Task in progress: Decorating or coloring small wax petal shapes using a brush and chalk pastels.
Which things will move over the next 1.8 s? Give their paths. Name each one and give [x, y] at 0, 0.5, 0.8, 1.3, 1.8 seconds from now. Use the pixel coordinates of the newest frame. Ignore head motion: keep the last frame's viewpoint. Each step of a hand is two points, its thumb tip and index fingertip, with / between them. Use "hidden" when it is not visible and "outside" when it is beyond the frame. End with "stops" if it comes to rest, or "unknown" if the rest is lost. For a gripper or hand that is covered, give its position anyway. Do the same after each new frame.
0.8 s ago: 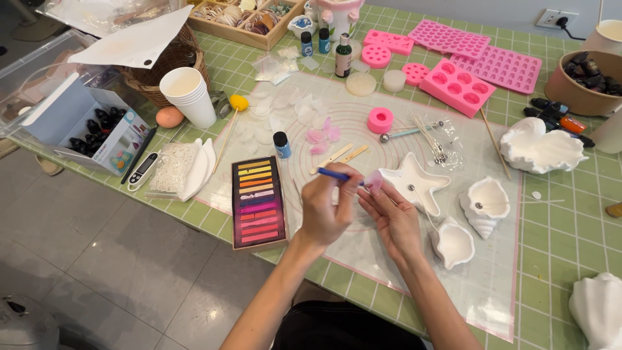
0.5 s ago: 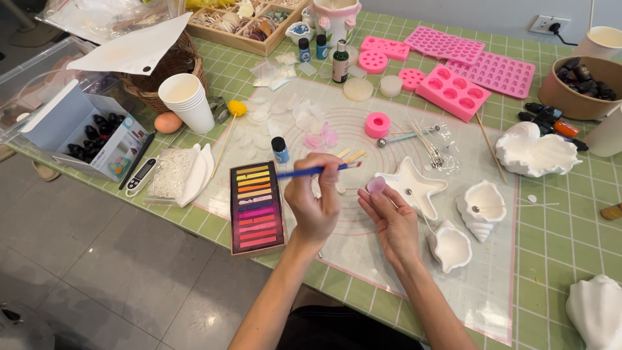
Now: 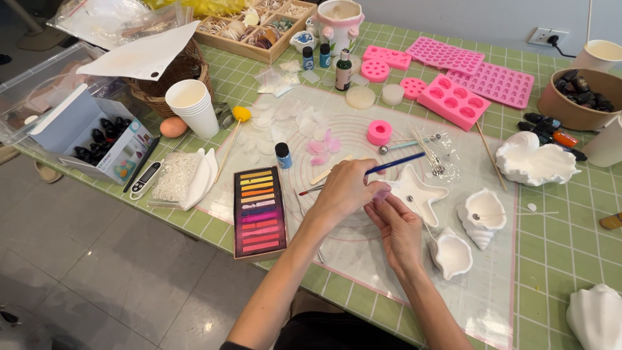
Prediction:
blue paintbrush: [363, 173] [356, 166] [350, 159] [305, 112] [325, 108]
pink-tinted wax petal: [381, 192] [374, 180] [366, 177] hidden hidden
left hand: [384, 189]/[377, 177] [375, 168]/[368, 166] [368, 165]/[362, 162] [324, 124]/[324, 119] [334, 125]/[335, 119]
right hand: [383, 201]/[376, 191] [385, 191]/[374, 189] [372, 177]/[363, 179] [354, 175]/[348, 174] [350, 172]/[347, 174]

